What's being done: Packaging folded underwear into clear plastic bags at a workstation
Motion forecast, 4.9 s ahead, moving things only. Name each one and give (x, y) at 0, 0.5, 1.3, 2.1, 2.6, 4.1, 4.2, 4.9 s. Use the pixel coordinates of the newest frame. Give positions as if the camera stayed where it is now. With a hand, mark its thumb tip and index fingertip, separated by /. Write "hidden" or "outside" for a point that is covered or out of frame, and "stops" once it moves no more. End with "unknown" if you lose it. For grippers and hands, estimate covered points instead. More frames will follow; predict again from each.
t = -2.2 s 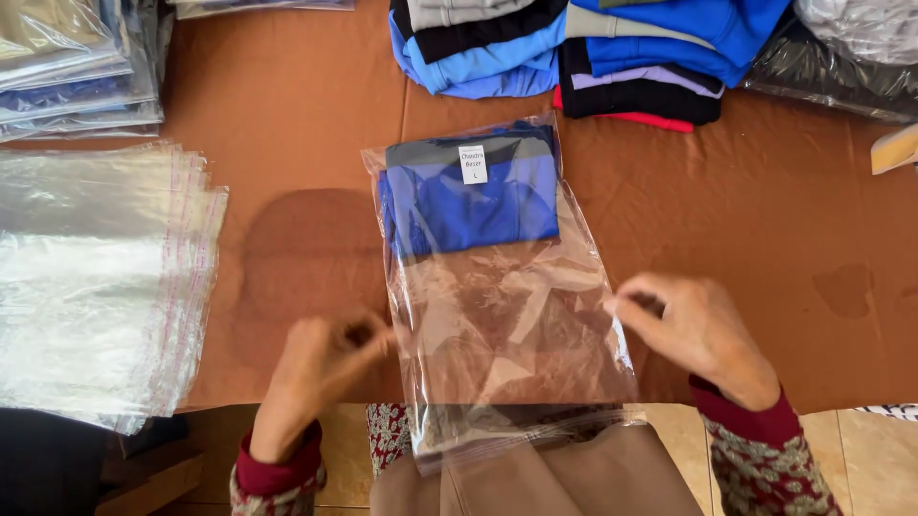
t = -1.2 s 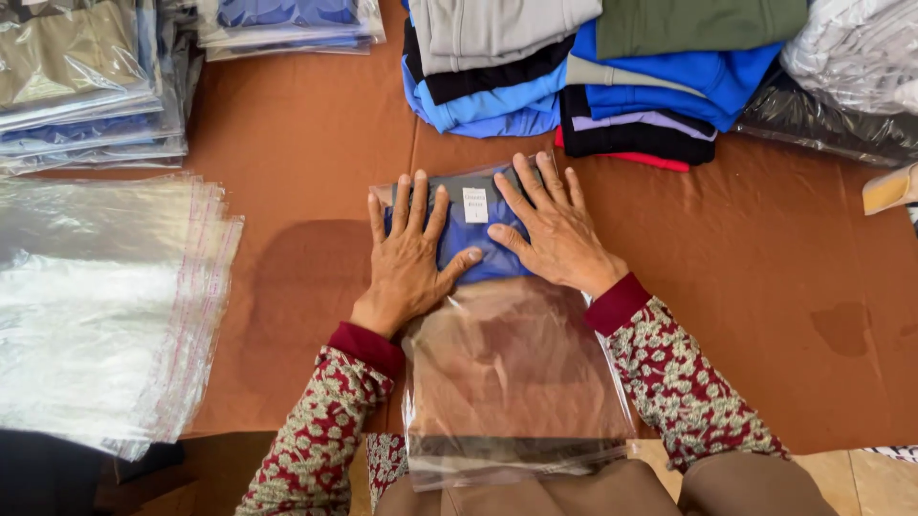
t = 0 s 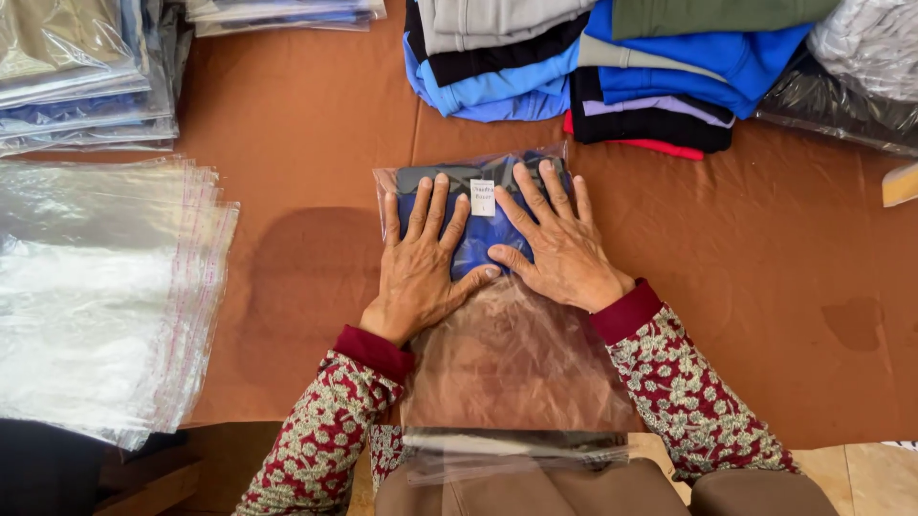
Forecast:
blue boxer briefs in clear plastic bag: (492, 275) (498, 273) (501, 279) (495, 279) (504, 259) (517, 249) (517, 249) (505, 253)
left hand: (501, 272)/(467, 197) (430, 254)/(401, 219) (402, 316)/(397, 319) (408, 327)/(412, 318) (383, 294)/(380, 288) (421, 319)/(398, 284) (446, 296)/(419, 249) (541, 291)/(505, 218)
right hand: (492, 253)/(497, 191) (584, 218)/(587, 208) (601, 284)/(603, 285) (598, 296)/(591, 289) (649, 257)/(651, 253) (652, 307)/(643, 299) (632, 287)/(622, 260) (522, 284)/(515, 221)

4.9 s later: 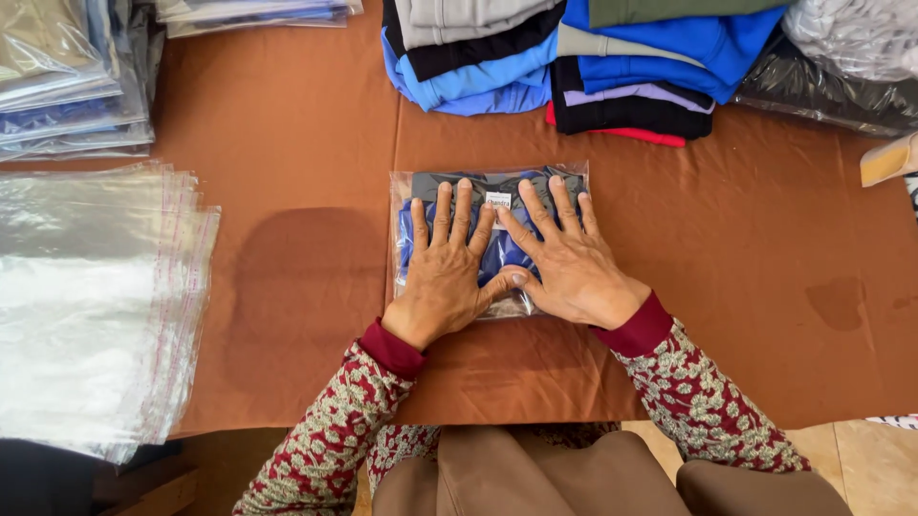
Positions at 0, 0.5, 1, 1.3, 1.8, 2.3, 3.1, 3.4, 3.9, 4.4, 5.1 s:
blue boxer briefs in clear plastic bag: (492, 244) (494, 242) (491, 242) (494, 239) (493, 238) (499, 237) (493, 245) (490, 250) (484, 271) (353, 156) outside
left hand: (529, 281)/(490, 209) (529, 282)/(492, 208) (472, 273)/(452, 209) (474, 273)/(456, 211) (473, 269)/(455, 205) (416, 287)/(392, 275) (409, 285)/(387, 256) (409, 294)/(402, 272) (395, 303)/(396, 278) (274, 215)/(266, 182) outside
right hand: (510, 275)/(500, 211) (512, 277)/(503, 210) (525, 282)/(521, 211) (524, 281)/(519, 209) (525, 277)/(523, 204) (591, 276)/(604, 259) (604, 293)/(597, 281) (606, 296)/(603, 288) (574, 293)/(564, 293) (460, 169)/(438, 158) outside

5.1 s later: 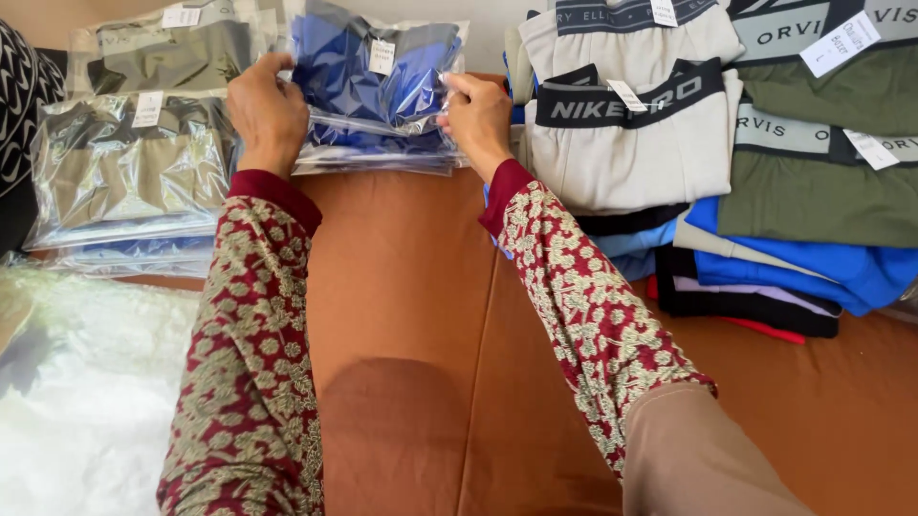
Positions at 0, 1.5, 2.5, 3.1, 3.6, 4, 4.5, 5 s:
blue boxer briefs in clear plastic bag: (373, 75) (405, 200) stops
clear plastic bag with adhesive strip: hidden (152, 413) (334, 381) (525, 408) (504, 390) (500, 381) (494, 377) (501, 385)
left hand: (281, 85)/(290, 60) (201, 401)/(128, 402) (362, 389)/(354, 391) (605, 444)/(592, 417) (586, 432)/(563, 392) (570, 423)/(568, 389) (602, 456)/(577, 445) (580, 428)/(574, 429)
right hand: (454, 93)/(444, 72) (679, 402)/(678, 370) (673, 403)/(677, 373) (686, 406)/(683, 376) (675, 417)/(683, 372) (651, 432)/(656, 388) (650, 430)/(654, 387) (660, 427)/(666, 391)

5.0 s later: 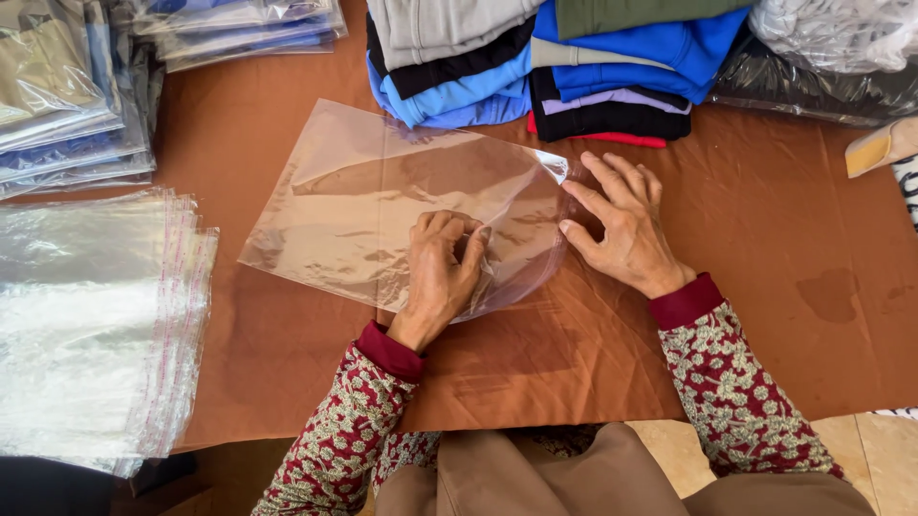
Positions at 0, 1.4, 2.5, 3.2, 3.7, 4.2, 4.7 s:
clear plastic bag with adhesive strip: (409, 212) (451, 236) (448, 255) stops
gray Nike Pro boxer briefs: (453, 22) (453, 22) outside (531, 217) (532, 226) (514, 244) (527, 233)
left hand: (485, 233)/(482, 237) (497, 244)/(469, 211) (484, 227)/(484, 204) (468, 207)/(473, 215) (484, 225)/(484, 249) (502, 238)/(502, 268) (520, 246)/(515, 279)
right hand: (565, 224)/(566, 188) (564, 245)/(572, 234) outside (607, 234)/(617, 234) (581, 194)/(585, 181) (538, 238)/(535, 224) (539, 269)/(547, 231)

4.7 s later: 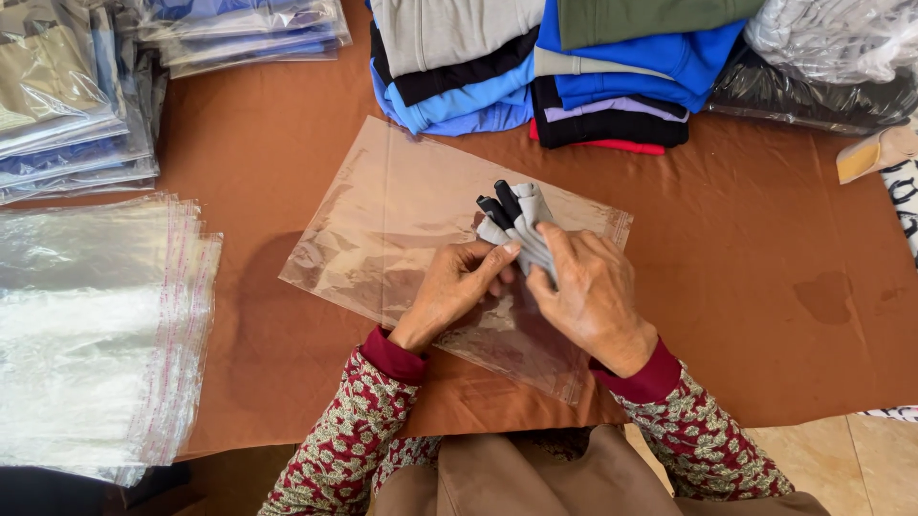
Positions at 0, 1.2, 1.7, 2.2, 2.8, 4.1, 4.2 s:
clear plastic bag with adhesive strip: (452, 258) (395, 200) (397, 201) (403, 198) (443, 196) (427, 172) (420, 169)
gray Nike Pro boxer briefs: (525, 234) (614, 255) (601, 265) (586, 259) (533, 253) (444, 172) (433, 166)
left hand: (518, 247)/(513, 279) (420, 217)/(412, 193) (465, 284)/(454, 280) (462, 260)/(461, 258) (504, 248)/(504, 242) (554, 254)/(553, 253) (554, 255)/(552, 253)
right hand: (537, 269)/(544, 232) (637, 277)/(651, 244) (620, 292)/(634, 248) (609, 287)/(616, 256) (554, 278)/(552, 251) (504, 238)/(505, 181) (504, 235)/(503, 168)

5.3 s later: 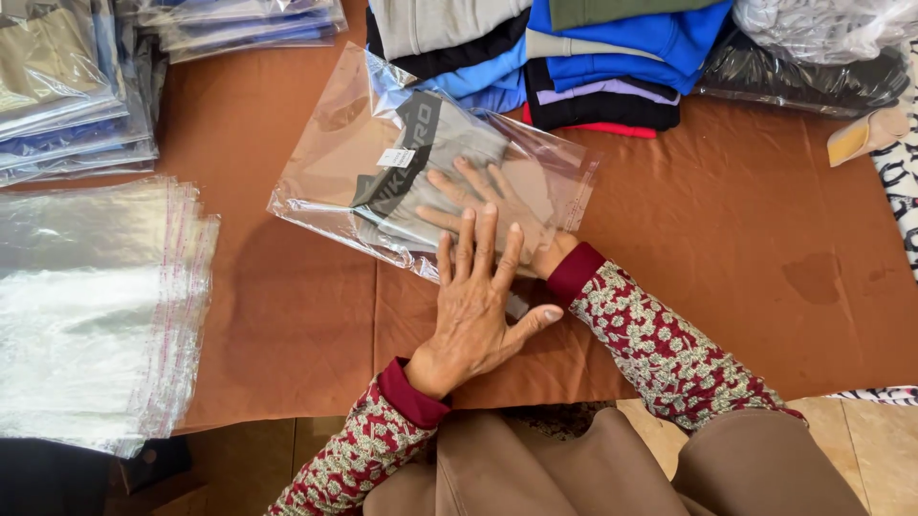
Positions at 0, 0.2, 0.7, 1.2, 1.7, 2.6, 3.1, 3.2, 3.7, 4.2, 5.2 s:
clear plastic bag with adhesive strip: (430, 175) (418, 166) (407, 166) (416, 172) (442, 226) (471, 267) (480, 268) (486, 272) (497, 309) (481, 210) (496, 293)
gray Nike Pro boxer briefs: (430, 172) (417, 163) (414, 162) (416, 163) (442, 205) (464, 245) (463, 244) (466, 238) (491, 232) (475, 172) (485, 201)
left hand: (564, 310)/(519, 225) (564, 325)/(523, 231) (538, 312)/(492, 232) (491, 289)/(435, 223) (461, 300)/(420, 246) (403, 315)/(397, 313) (411, 313)/(403, 295) (400, 302)/(388, 276) (339, 258)/(277, 190) (331, 130)/(274, 64) (479, 210)/(451, 169)
right hand: (448, 252)/(415, 210) (424, 252)/(399, 204) (514, 224)/(507, 191) (548, 152)/(550, 144) (590, 259)/(599, 271) (564, 232)/(555, 237) (565, 257)/(558, 266) (570, 244)/(562, 255) (640, 207)/(623, 222) (655, 122)/(638, 139) (502, 197)/(506, 152)

